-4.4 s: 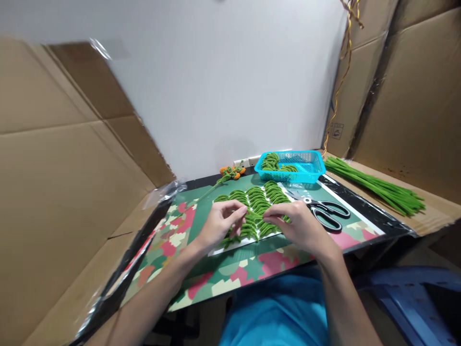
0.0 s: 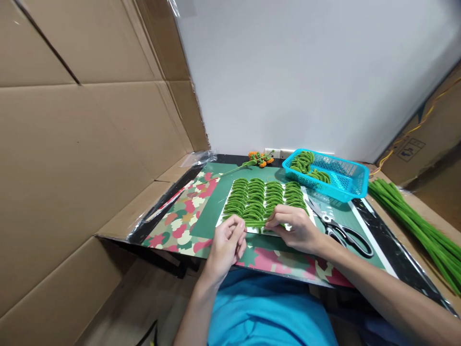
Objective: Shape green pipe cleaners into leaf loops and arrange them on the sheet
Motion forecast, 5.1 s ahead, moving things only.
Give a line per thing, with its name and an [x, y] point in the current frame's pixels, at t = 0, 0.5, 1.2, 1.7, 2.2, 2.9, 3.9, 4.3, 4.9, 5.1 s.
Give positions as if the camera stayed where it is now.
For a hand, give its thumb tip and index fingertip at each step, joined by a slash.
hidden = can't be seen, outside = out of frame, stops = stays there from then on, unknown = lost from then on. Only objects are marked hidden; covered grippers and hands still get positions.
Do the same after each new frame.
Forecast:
left hand: [248, 220]/[243, 232] [246, 219]/[245, 232] [245, 219]/[243, 233] [243, 218]/[242, 232] [246, 219]/[244, 234] [253, 224]/[247, 234] [257, 228]/[254, 230] [255, 225]/[253, 232] [253, 223]/[250, 233] [251, 222]/[246, 232]
right hand: [269, 223]/[269, 232] [269, 225]/[268, 235] [265, 230]/[263, 231] [265, 231]/[264, 237] [264, 234]/[261, 236] [264, 236]/[258, 234] [261, 226]/[266, 230] [264, 228]/[265, 230] [268, 228]/[263, 229] [266, 232]/[263, 235]

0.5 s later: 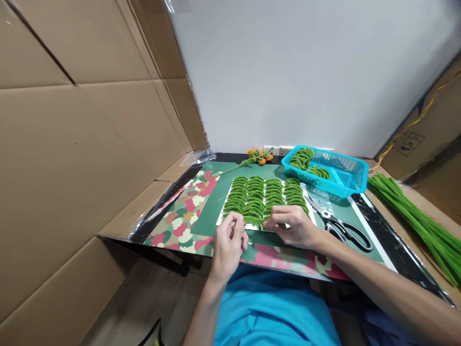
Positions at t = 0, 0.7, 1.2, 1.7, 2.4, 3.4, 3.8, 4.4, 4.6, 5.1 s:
green pipe cleaner: [254, 222] [252, 223] [251, 223] [252, 225] [253, 226] [257, 226] [256, 223] [255, 225] [254, 226] [239, 217]
left hand: [246, 216]/[244, 229] [244, 216]/[243, 230] [242, 216]/[242, 229] [245, 216]/[243, 231] [253, 221]/[247, 231] [256, 225]/[254, 227] [254, 222]/[252, 229] [252, 220]/[249, 230] [250, 219]/[246, 229] [246, 215]/[239, 218]
right hand: [269, 221]/[268, 232] [264, 227]/[262, 228] [264, 228]/[263, 233] [264, 231]/[260, 233] [263, 233]/[258, 231] [260, 223]/[265, 227] [263, 225]/[265, 227] [267, 225]/[263, 226] [265, 229]/[262, 232] [331, 215]/[335, 215]

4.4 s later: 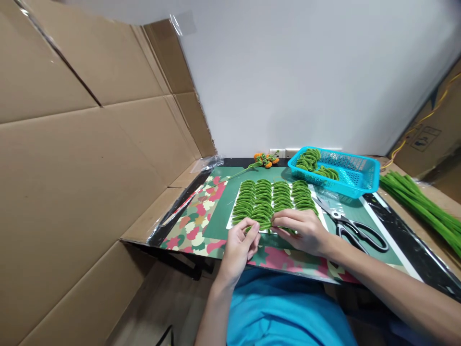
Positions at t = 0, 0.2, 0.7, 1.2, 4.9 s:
black and white scissors: [349, 226] [349, 226] [349, 226] [346, 226] [277, 242]
green pipe cleaner: [264, 227] [264, 228] [249, 219] [251, 232] hidden
left hand: [261, 222]/[259, 232] [259, 221]/[256, 231] [255, 217]/[248, 220] [250, 224]/[261, 237] [263, 238]/[262, 244]
right hand: [276, 227]/[272, 228] [274, 231]/[272, 233] [342, 216]/[346, 215] [346, 235]/[348, 219] [258, 253]/[251, 244]

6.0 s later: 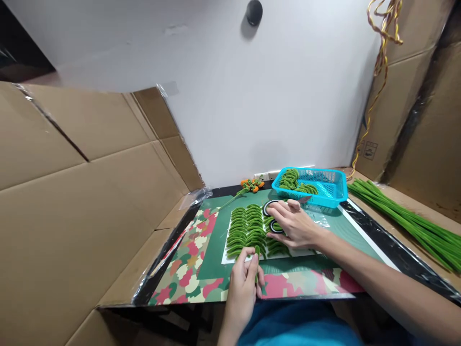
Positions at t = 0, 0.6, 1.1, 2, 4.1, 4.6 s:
black and white scissors: [279, 215] [285, 194] [266, 216] [285, 194] hidden hidden
green pipe cleaner: [258, 254] [257, 257] [256, 256] [255, 256] [247, 252] [248, 254]
right hand: [267, 232]/[267, 217] [281, 214]/[277, 221] [272, 243]/[269, 247] [289, 207]/[287, 198] unknown

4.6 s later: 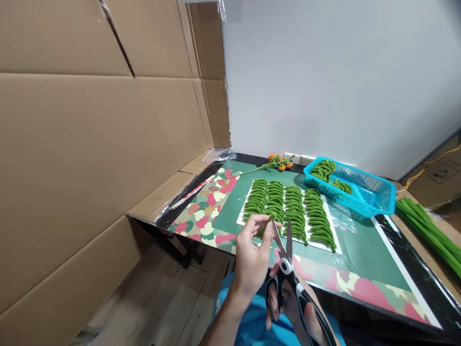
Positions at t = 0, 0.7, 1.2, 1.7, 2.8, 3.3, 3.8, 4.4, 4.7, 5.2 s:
black and white scissors: hidden [293, 262] [294, 261] [298, 257] [300, 257] [300, 257] [292, 262] [287, 259] [286, 260] [284, 260]
green pipe cleaner: [269, 220] [283, 230] [285, 235] [286, 233] [287, 235] [290, 238] [283, 238] [276, 232] stops
left hand: [272, 222]/[272, 222] [281, 234]/[283, 233] [281, 240]/[289, 234] [283, 239]/[286, 241] [281, 241]/[285, 240] [282, 242]/[290, 245] [285, 243]/[288, 245] [277, 237]/[283, 243] stops

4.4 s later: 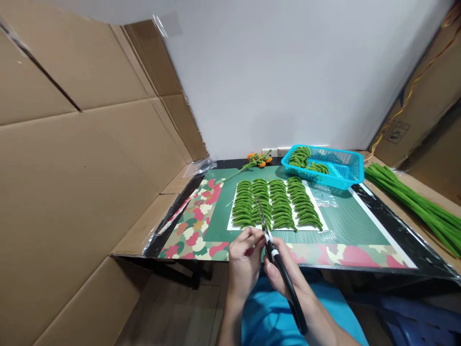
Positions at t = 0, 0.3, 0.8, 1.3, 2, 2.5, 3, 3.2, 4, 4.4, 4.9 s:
black and white scissors: [274, 255] [274, 256] [274, 256] [276, 252] [278, 249] [276, 249] [276, 251] [278, 253] [294, 247] [328, 240] [347, 210]
green pipe cleaner: [263, 232] [261, 231] [262, 229] [262, 229] [264, 228] [265, 229] [265, 228] [267, 228] [272, 228] [272, 229] [266, 222]
left hand: [265, 236]/[271, 240] [264, 235]/[270, 238] [265, 234]/[271, 241] [263, 235]/[269, 238] [261, 234]/[267, 235] [259, 235]/[268, 234] [261, 235]/[270, 234] [262, 233]/[270, 233] [263, 234]/[268, 231] [265, 235]/[270, 232] [264, 233]/[265, 234]
right hand: [268, 260]/[259, 243] [263, 261]/[258, 241] [260, 269]/[261, 237] [270, 259]/[261, 237] [284, 255]/[266, 244] [279, 259]/[262, 243] [268, 267]/[265, 262] [274, 261]/[269, 259] [305, 247]/[277, 245] [315, 246]/[320, 218] [355, 218]/[349, 204]

